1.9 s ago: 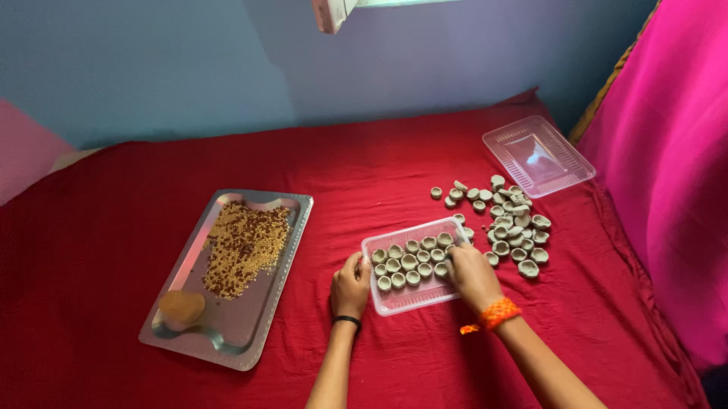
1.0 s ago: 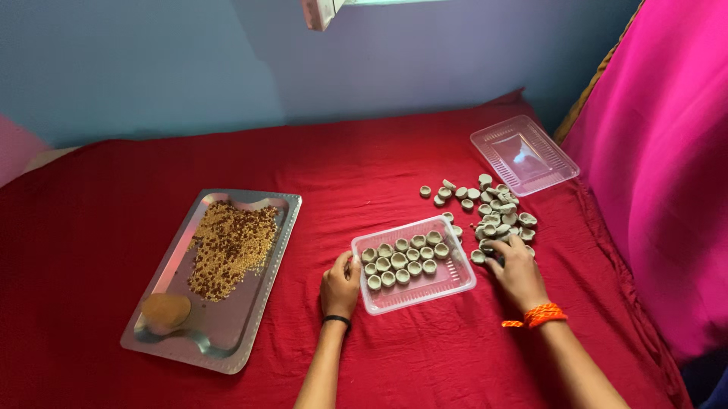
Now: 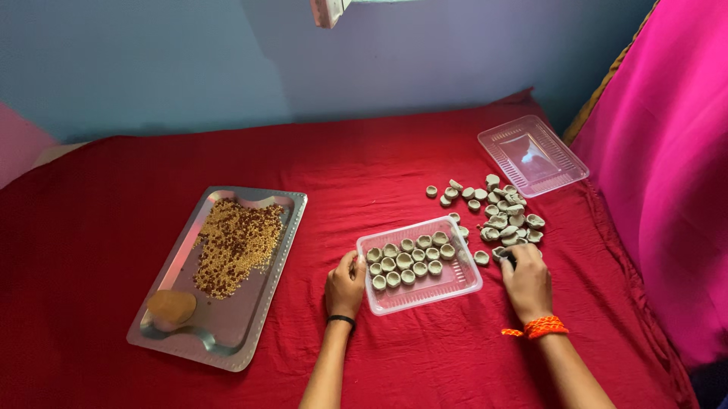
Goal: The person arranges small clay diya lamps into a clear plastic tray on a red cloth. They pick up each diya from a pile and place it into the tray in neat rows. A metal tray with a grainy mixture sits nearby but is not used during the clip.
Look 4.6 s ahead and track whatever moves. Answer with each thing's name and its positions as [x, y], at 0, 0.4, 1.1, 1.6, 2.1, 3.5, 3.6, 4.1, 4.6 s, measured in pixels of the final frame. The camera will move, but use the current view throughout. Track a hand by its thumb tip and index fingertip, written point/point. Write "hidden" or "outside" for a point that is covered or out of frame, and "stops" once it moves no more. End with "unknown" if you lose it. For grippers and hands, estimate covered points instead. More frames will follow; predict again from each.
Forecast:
small dark metal tweezers: [506, 256] [516, 227] [522, 230] [512, 231] hidden [469, 228] [468, 208] [466, 236] [463, 266]
small round clay diya: [431, 191] [431, 191] [431, 191] [431, 191] [431, 191] [431, 191] [431, 191] [427, 187] [463, 274]
right hand: [504, 259]/[509, 253] [508, 230]/[514, 220] [519, 233]/[519, 223] [514, 237]/[506, 233] [471, 206]/[475, 195] [469, 230]/[469, 226] [465, 214]/[462, 207] [427, 192]/[420, 184] [465, 281]/[458, 265]

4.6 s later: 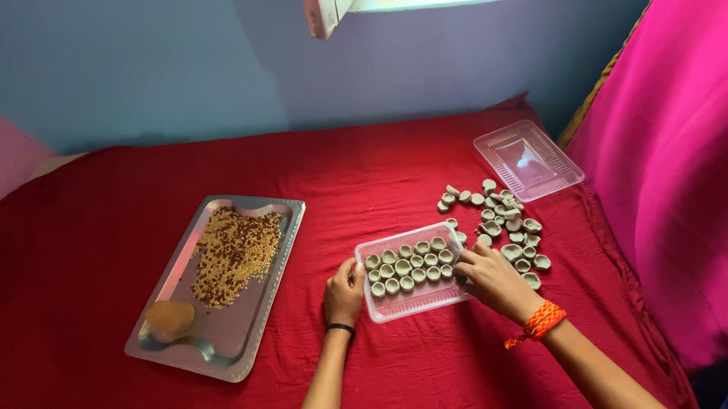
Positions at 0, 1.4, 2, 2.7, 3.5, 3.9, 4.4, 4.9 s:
small dark metal tweezers: [461, 273] [459, 261] [478, 240] [489, 225] hidden hidden hidden hidden
right hand: [463, 288]/[456, 272] [469, 272]/[449, 268] [476, 249]/[484, 240] [491, 237]/[492, 227] [457, 274]/[456, 269] [456, 280]/[457, 271] [458, 274]/[453, 265] [441, 276]/[439, 267]

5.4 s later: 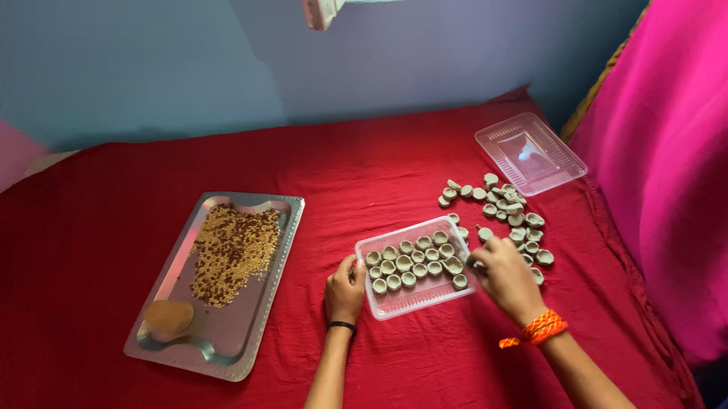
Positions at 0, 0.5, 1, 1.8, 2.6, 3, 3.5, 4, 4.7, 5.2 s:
small dark metal tweezers: [474, 266] [502, 251] [527, 237] [522, 252] [457, 257] [469, 243] [483, 245] [498, 246] [486, 252] hidden
wide clay diya: hidden hidden hidden hidden [441, 264] [438, 272] [446, 279] [454, 278] stops
left hand: [361, 261]/[356, 258] [359, 261]/[356, 257] [356, 261]/[353, 256] [357, 262]/[355, 260] [394, 260]/[393, 248] [427, 275]/[433, 262] [436, 274]/[428, 273] [447, 272]/[438, 272] [436, 274]/[433, 275] [440, 270]/[432, 272]
right hand: [472, 272]/[471, 262] [474, 271]/[466, 272] [517, 254]/[517, 241] [511, 251]/[518, 245] [457, 270]/[450, 260] [474, 263]/[469, 252] [472, 268]/[472, 267] [493, 251]/[501, 244] [480, 260]/[489, 253] [478, 265]/[473, 264]

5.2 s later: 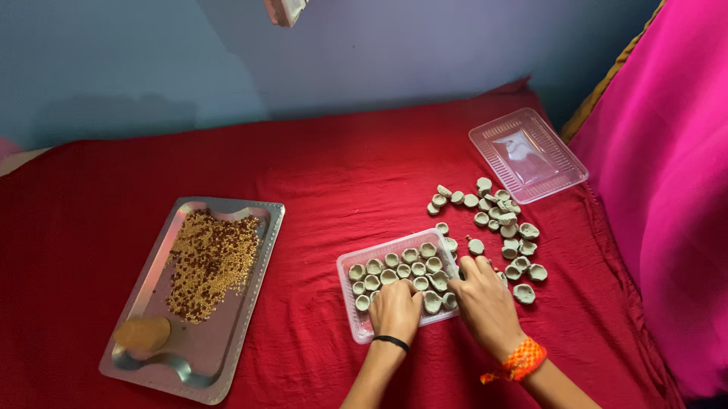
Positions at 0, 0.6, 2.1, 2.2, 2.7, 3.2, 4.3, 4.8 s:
small dark metal tweezers: hidden hidden [527, 283] [525, 285] [520, 279] [534, 282] [468, 247] [453, 264]
round clay diya: [475, 247] [475, 247] [475, 247] [475, 247] [475, 247] [475, 247] [467, 250] [405, 303]
left hand: [421, 293]/[413, 294] [425, 296]/[414, 301] [426, 294]/[415, 293] [427, 294]/[414, 290] [425, 293]/[418, 287] [379, 281]/[378, 276] [333, 272]/[330, 271] [325, 259]/[332, 259]
right hand: [460, 292]/[455, 290] [455, 296]/[458, 298] [531, 290]/[521, 276] [528, 293]/[519, 278] [517, 285]/[514, 268] [528, 284]/[534, 278] [467, 258]/[468, 243] [414, 301]/[405, 292]

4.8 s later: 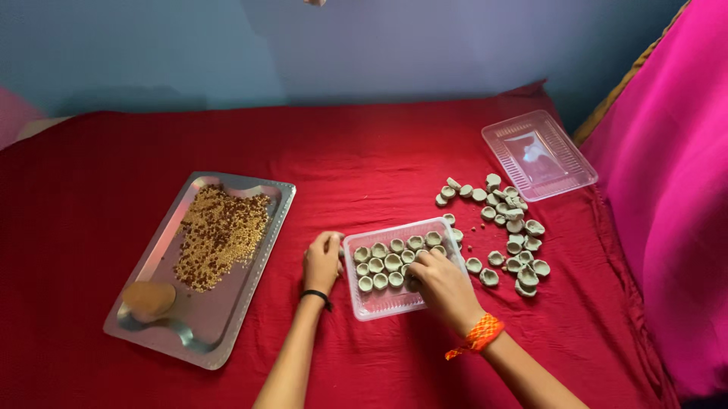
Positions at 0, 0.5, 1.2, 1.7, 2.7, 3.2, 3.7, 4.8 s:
small dark metal tweezers: [463, 250] [445, 267] [483, 297] [474, 302] [474, 304] [475, 303] [474, 302] [539, 258]
left hand: [337, 236]/[343, 237] [402, 284]/[404, 279] [403, 290]/[412, 280] [402, 292]/[414, 283] [408, 285]/[413, 261] [392, 262]/[391, 243] [356, 279]/[339, 256] [472, 219]/[475, 208]
right hand: [422, 284]/[413, 274] [441, 273]/[440, 263] [474, 298]/[474, 283] [474, 303]/[475, 284] [473, 305]/[476, 286] [473, 305]/[473, 285] [476, 300]/[476, 283] [532, 271]/[536, 248]

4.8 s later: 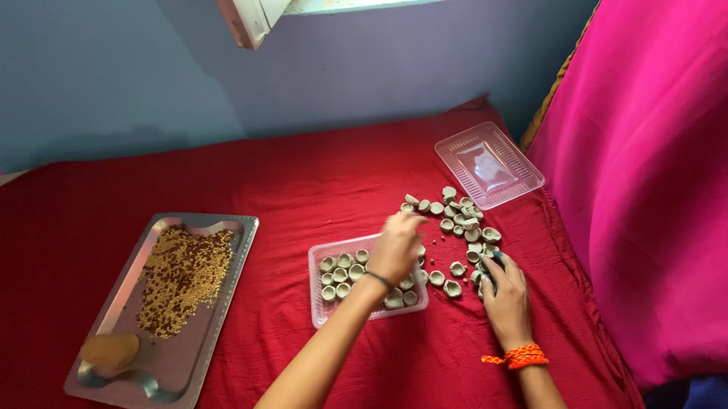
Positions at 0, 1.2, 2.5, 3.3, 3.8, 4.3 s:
small dark metal tweezers: [489, 265] [507, 271] [414, 285] [384, 289] [384, 292] [491, 262]
left hand: [421, 234]/[423, 223] [474, 257]/[469, 254] [351, 300]/[347, 300] [356, 301]/[346, 303] [356, 296]/[346, 300] [363, 282]/[348, 289]
right hand: [485, 278]/[485, 255] [503, 275]/[505, 263] [417, 299]/[407, 282] [380, 314]/[374, 297] [381, 311]/[378, 298] [482, 267]/[483, 255]

